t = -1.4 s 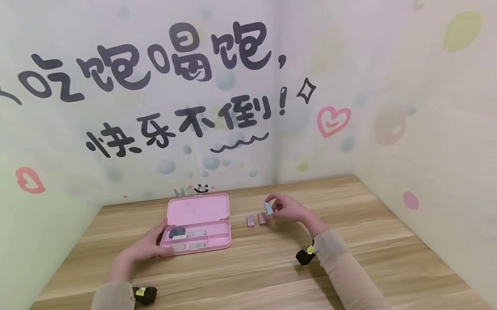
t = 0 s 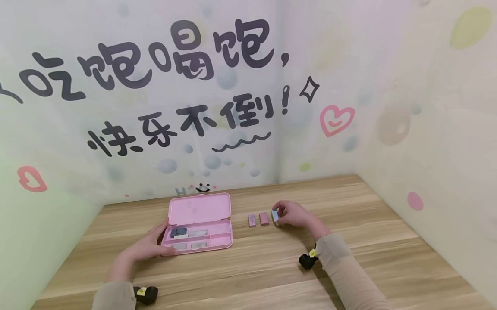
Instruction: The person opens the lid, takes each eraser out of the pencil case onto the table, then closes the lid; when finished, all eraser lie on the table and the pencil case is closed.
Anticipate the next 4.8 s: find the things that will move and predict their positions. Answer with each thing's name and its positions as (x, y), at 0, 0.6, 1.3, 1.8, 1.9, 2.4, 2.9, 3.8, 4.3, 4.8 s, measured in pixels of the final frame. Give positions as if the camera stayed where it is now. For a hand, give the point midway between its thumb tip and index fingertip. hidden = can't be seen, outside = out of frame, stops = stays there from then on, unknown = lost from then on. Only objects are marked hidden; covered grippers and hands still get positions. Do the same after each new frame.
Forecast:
right hand: (274, 217) (274, 217) (274, 216) (255, 208) (248, 207) (219, 209) (207, 220) (199, 229) stops

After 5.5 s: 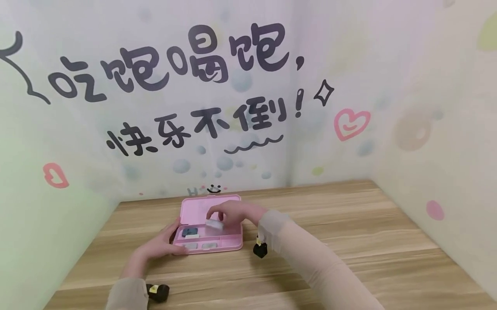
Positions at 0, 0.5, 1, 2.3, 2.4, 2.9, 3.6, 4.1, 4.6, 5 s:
pale lavender eraser: (214, 224) (223, 220) (232, 219) (273, 215) (275, 215) (286, 215) (293, 216) (298, 215) stops
right hand: (215, 220) (225, 218) (233, 218) (274, 216) (276, 216) (286, 216) (294, 217) (299, 217) stops

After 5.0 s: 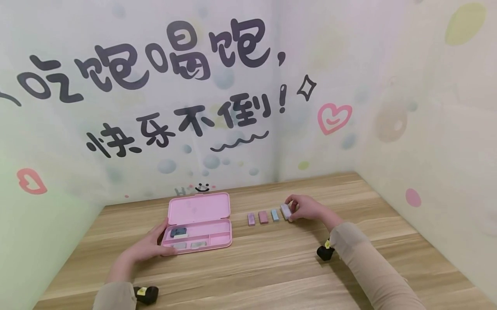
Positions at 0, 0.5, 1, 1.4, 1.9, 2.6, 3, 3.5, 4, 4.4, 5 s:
right hand: (286, 212) (286, 212) (285, 212) (274, 208) (236, 216) (199, 234) (198, 240) (197, 242) (198, 245) (198, 243) (199, 237)

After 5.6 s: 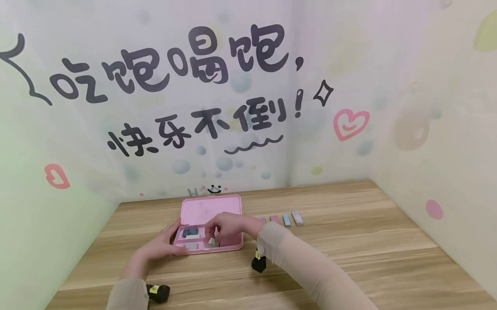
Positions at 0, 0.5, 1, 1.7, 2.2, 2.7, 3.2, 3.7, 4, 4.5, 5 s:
green and white eraser: (213, 241) (215, 237) (221, 228) (244, 219) (256, 220) (264, 228) (265, 237) (265, 240) stops
right hand: (213, 240) (214, 234) (220, 225) (243, 215) (255, 215) (264, 225) (264, 233) (264, 236) (264, 236) (261, 233) (227, 231)

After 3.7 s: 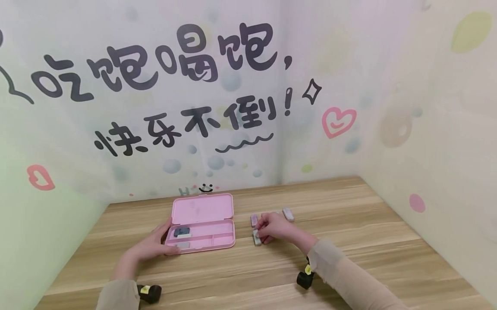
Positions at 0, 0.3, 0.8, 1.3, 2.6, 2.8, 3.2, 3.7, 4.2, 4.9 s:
grayish white eraser: (182, 245) (182, 245) (182, 245) (182, 245) (182, 245) (182, 245) (183, 245) (183, 245) (187, 242) (210, 236)
right hand: (255, 233) (255, 234) (253, 231) (219, 229) (182, 242) (181, 244) (179, 245) (182, 245) (187, 239) (210, 234)

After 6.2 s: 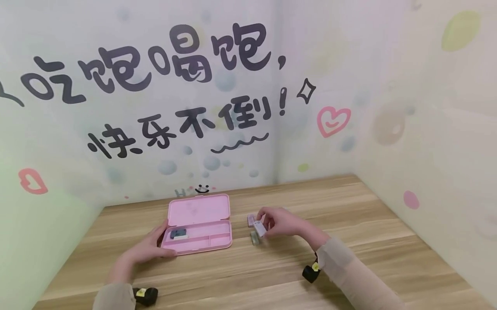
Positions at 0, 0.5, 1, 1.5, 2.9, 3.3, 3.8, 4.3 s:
right hand: (260, 229) (265, 230) (266, 233) (266, 235) (264, 233) (244, 226) (215, 219) (194, 222)

